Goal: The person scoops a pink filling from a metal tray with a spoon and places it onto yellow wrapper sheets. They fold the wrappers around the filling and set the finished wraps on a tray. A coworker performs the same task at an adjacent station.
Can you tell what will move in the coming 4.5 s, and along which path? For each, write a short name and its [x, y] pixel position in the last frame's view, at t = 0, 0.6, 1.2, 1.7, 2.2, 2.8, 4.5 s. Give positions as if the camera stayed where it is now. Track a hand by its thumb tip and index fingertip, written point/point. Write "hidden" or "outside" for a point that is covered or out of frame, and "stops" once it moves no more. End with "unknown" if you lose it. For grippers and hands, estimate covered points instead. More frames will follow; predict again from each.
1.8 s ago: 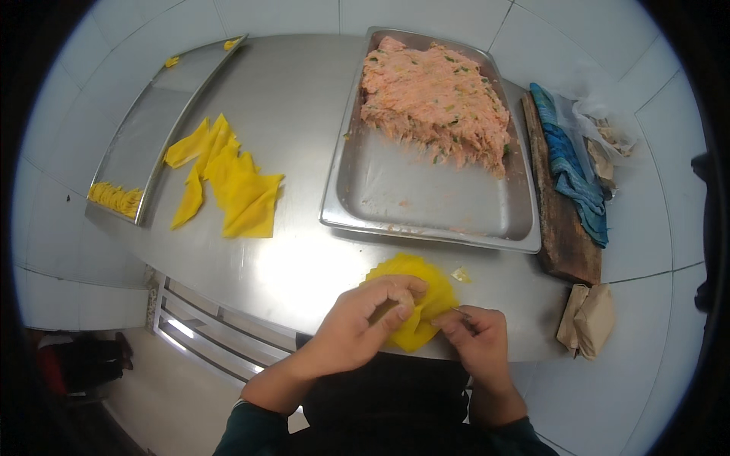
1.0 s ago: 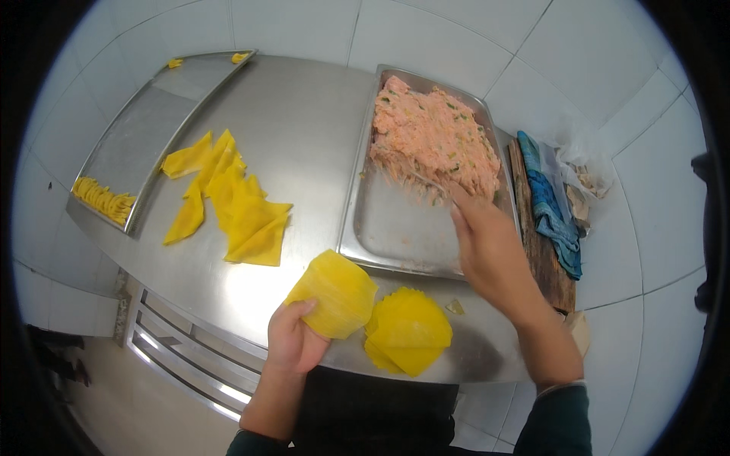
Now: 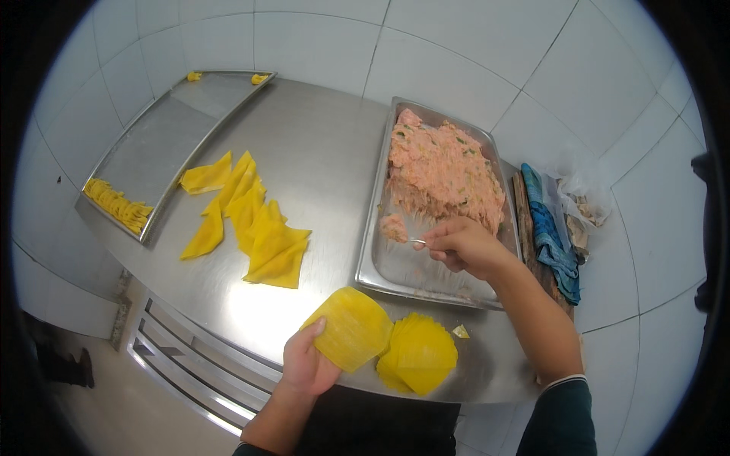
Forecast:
metal spoon: [413, 241] [417, 344] [460, 381] [475, 370] [494, 302] [448, 209] [431, 262]
yellow wrapper sheet: [349, 328] [390, 333] [418, 359] [429, 380] [288, 248] [278, 237] [278, 237]
yellow wrapper sheet: hidden hidden hidden hidden [441, 355] [426, 350] [344, 335]
left hand: [319, 318]/[345, 298] [368, 320]/[392, 304] [424, 355]/[443, 342] [450, 399]/[451, 367] [302, 280]/[295, 270] [425, 371]/[428, 363] [340, 309]/[352, 314]
right hand: [427, 244]/[417, 248] [442, 368]/[434, 348] [457, 383]/[471, 364] [468, 380]/[468, 373] [502, 327]/[499, 305] [462, 226]/[454, 218] [451, 268]/[442, 262]

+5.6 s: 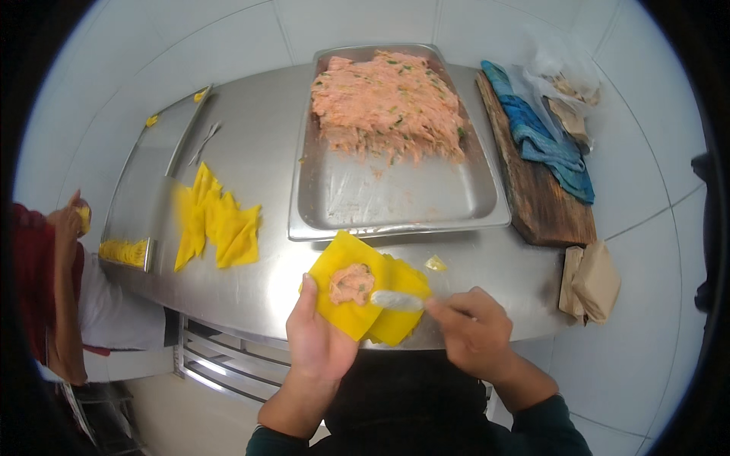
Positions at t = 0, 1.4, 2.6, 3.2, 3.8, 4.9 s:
metal spoon: [408, 302] [426, 348] [387, 142] [405, 145] [431, 170] [414, 275]
yellow wrapper sheet: [350, 284] [403, 340] [227, 222] [227, 222] [227, 222] hidden
yellow wrapper sheet: hidden [382, 290] [392, 290] [387, 286] [374, 285] [396, 274]
left hand: [305, 276]/[344, 255] [403, 344]/[413, 325] [406, 335]/[410, 323] [365, 293]/[370, 290] [355, 239]/[352, 233] [343, 264]/[387, 244]
right hand: [441, 320]/[419, 301] [428, 342]/[415, 326] [402, 147]/[389, 141] [411, 157]/[403, 149] [453, 179]/[439, 175] [446, 304]/[432, 276]

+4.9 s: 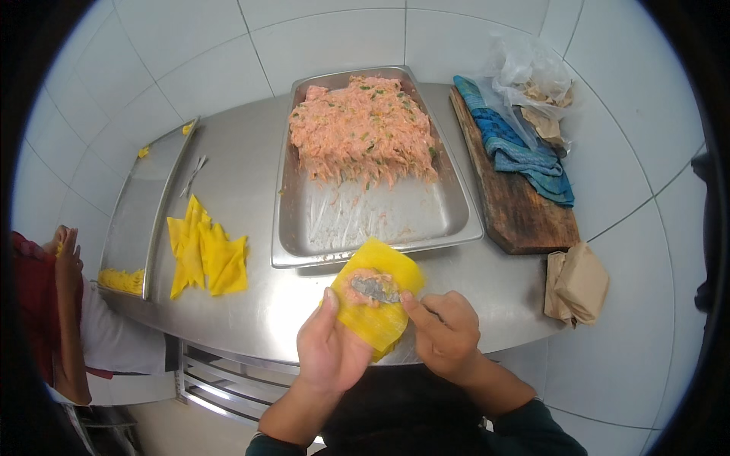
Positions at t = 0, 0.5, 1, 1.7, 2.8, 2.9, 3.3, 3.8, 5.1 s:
metal spoon: [388, 294] [371, 304] [378, 386] [393, 378] [407, 338] [406, 289] [360, 148] [369, 164] [369, 385]
yellow wrapper sheet: [372, 294] [361, 302] [367, 312] [371, 319] [388, 344] [350, 309] [238, 246] stops
left hand: [320, 288]/[361, 267] [306, 291]/[343, 269] [330, 294]/[367, 280] [329, 302]/[369, 286] [363, 347]/[373, 340] [299, 314]/[305, 308] [382, 353]/[382, 328] [380, 326]/[376, 318] [312, 296]/[354, 282]
right hand: [423, 319]/[403, 294] [419, 326]/[397, 310] [397, 356]/[374, 341] [397, 344]/[388, 326] [406, 342]/[393, 316] [416, 305]/[403, 281] [375, 160]/[368, 151] [387, 176]/[385, 170] [399, 354]/[377, 340]

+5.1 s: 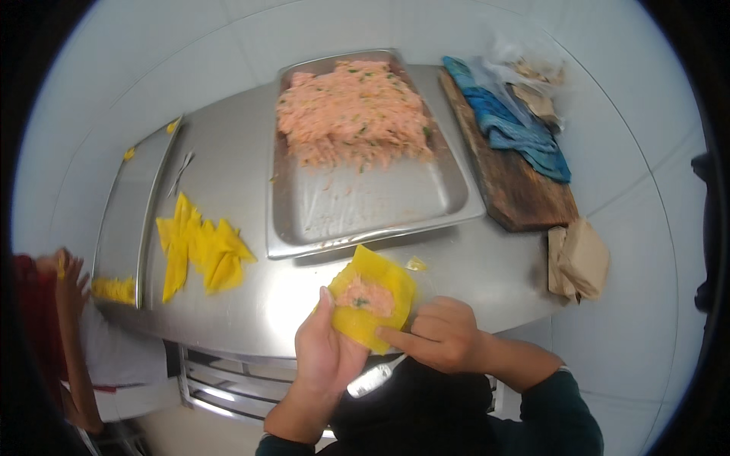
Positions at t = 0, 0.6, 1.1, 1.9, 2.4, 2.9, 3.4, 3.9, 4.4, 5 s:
metal spoon: [379, 375] [417, 302] [390, 183] [414, 156] [406, 161] [367, 288] [381, 362] [421, 283] [390, 262] [372, 135]
yellow wrapper sheet: [368, 299] [376, 324] [216, 247] [202, 247] [202, 247] hidden hidden hidden hidden hidden
yellow wrapper sheet: hidden hidden [366, 305] [374, 296] [305, 307] [348, 291] [372, 297] [375, 306] [358, 300] [200, 234]
left hand: [312, 286]/[354, 268] [393, 340]/[383, 303] [227, 273]/[221, 264] [383, 324]/[381, 316] [265, 289]/[290, 275] [298, 284]/[336, 261] [325, 285]/[360, 270] [400, 330]/[395, 305] [328, 309]/[330, 303] [394, 344]/[396, 326]
right hand: [406, 341]/[384, 328] [407, 323]/[408, 307] [423, 206]/[405, 185] [426, 164]/[415, 159] [424, 167]/[415, 164] [417, 305]/[385, 283] [416, 340]/[393, 328] [409, 307]/[414, 285] [411, 285]/[398, 256] [405, 144]/[386, 135]

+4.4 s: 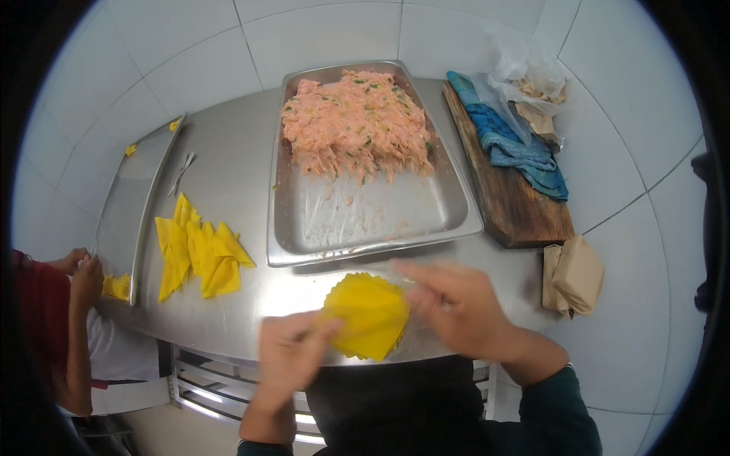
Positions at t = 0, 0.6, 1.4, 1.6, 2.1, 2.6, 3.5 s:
metal spoon: [390, 275] [376, 147] [394, 206] [412, 234] [452, 282] [428, 302] [422, 295]
yellow wrapper sheet: [356, 310] [200, 237] hidden hidden hidden hidden hidden
yellow wrapper sheet: hidden [371, 307] [371, 308] [369, 309] [359, 312] [294, 288] [364, 299]
left hand: [327, 319]/[329, 312] [389, 355]/[392, 337] [382, 345]/[385, 338] [379, 347]/[381, 339] [365, 340]/[368, 335] [252, 294]/[274, 260] [329, 285]/[362, 268]
right hand: [410, 297]/[398, 270] [407, 158]/[389, 148] [410, 212]/[405, 212] [428, 240]/[421, 238] [464, 289]/[451, 286] [443, 308]/[427, 305] [436, 320]/[426, 297]

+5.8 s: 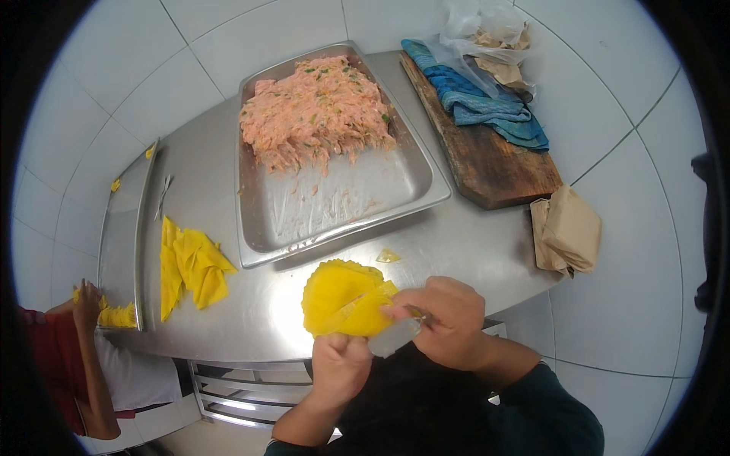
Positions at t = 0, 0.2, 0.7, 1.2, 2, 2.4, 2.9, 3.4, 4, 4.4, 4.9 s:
metal spoon: [405, 326] [404, 294] [368, 329] [450, 265] [463, 262] [468, 268] [461, 257] [355, 161] [343, 145] [342, 176] [348, 178]
yellow wrapper sheet: [359, 310] [363, 313] [347, 322] [207, 260] [207, 260] hidden hidden hidden hidden hidden hidden
yellow wrapper sheet: hidden hidden hidden [344, 304] [344, 304] [344, 304] [346, 299] [296, 299] [299, 304] [305, 303] [292, 316]
left hand: [353, 329]/[358, 291] [376, 330]/[363, 295] [351, 336]/[347, 324] [310, 377]/[310, 366] [350, 384]/[347, 386] [283, 263]/[267, 232] [359, 338]/[359, 324] [249, 290]/[279, 270] [264, 302]/[294, 274] [270, 295]/[296, 278] [263, 310]/[283, 288]
right hand: [396, 314]/[389, 299] [392, 303]/[392, 282] [371, 324]/[364, 310] [423, 286]/[418, 272] [438, 278]/[431, 274] [446, 280]/[437, 275] [445, 273]/[438, 269] [393, 179]/[376, 162] [364, 147]/[353, 140] [361, 176]/[357, 172] [365, 175]/[358, 170]

